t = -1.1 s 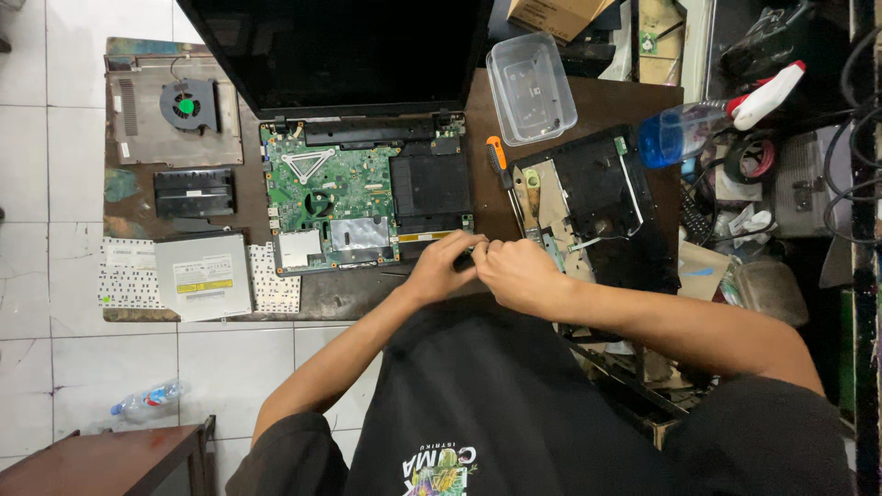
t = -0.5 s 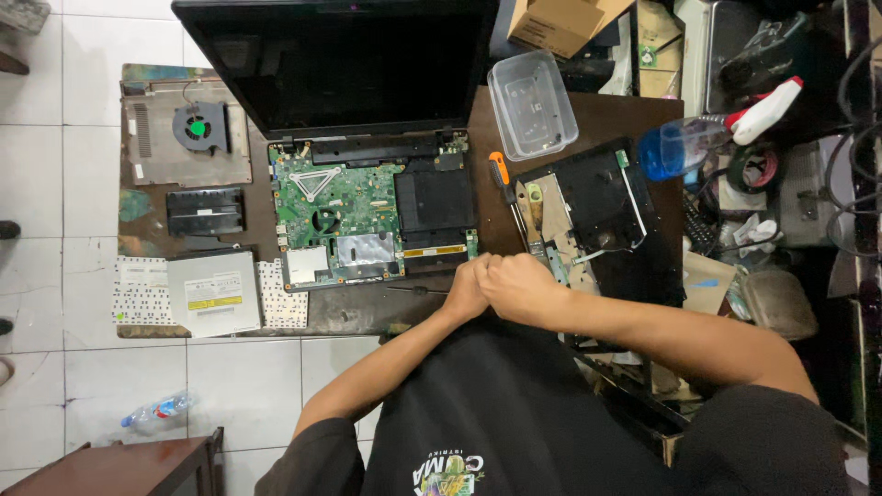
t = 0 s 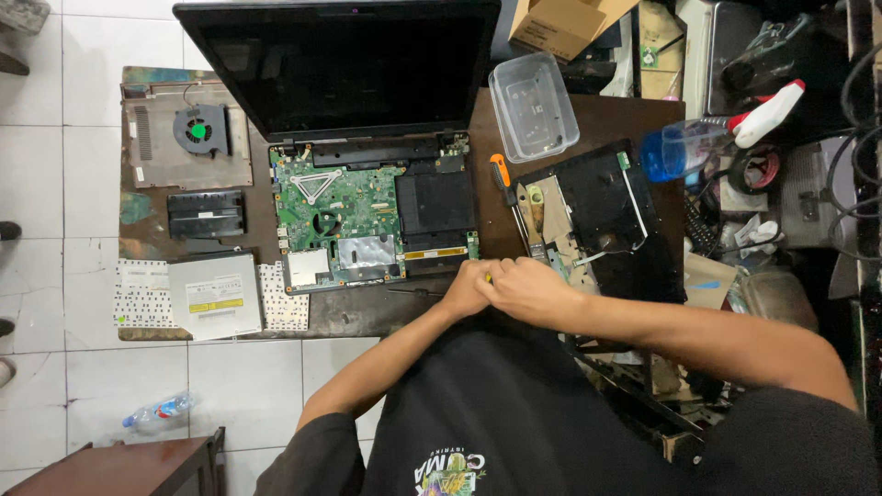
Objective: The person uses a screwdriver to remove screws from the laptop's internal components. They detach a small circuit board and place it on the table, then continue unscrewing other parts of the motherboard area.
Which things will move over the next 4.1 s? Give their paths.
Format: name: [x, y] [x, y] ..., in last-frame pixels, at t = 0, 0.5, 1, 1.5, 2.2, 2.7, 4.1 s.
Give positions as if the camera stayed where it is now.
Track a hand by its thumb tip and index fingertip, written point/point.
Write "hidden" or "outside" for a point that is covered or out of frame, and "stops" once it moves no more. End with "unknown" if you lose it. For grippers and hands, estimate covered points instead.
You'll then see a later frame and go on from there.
yellow and black screwdriver: [488, 278] hidden hidden hidden [510, 256] [500, 271] [514, 283]
left hand: [508, 288]/[496, 283] [511, 287]/[495, 285] [511, 289]/[497, 286] [511, 284]/[496, 281] [486, 263]/[488, 230] [452, 196]/[446, 163] [449, 202]/[462, 168]
right hand: [499, 290]/[492, 277] [503, 292]/[502, 275] [497, 288]/[506, 278] [497, 285]/[502, 268] [510, 268]/[514, 250] [508, 273]/[508, 265] [518, 289]/[522, 281]

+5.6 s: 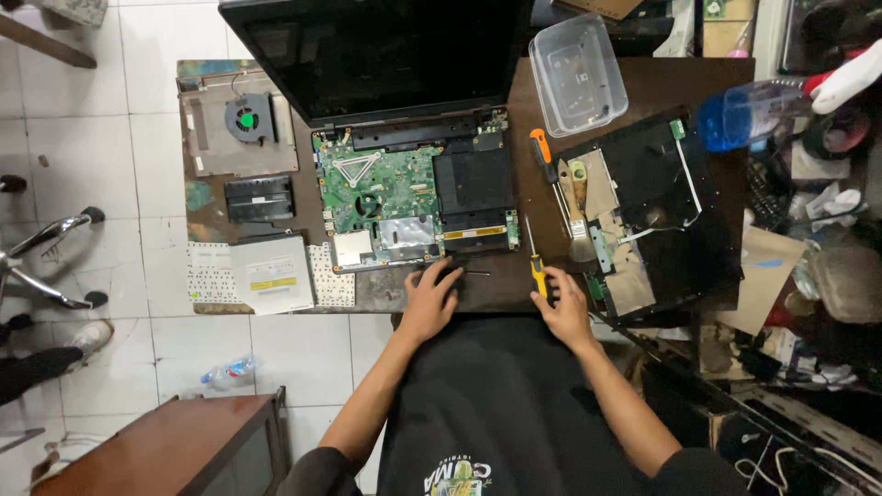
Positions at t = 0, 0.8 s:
left hand: [452, 295]/[461, 272] [386, 280]/[377, 247]
right hand: [533, 294]/[544, 269] [516, 276]/[539, 254]

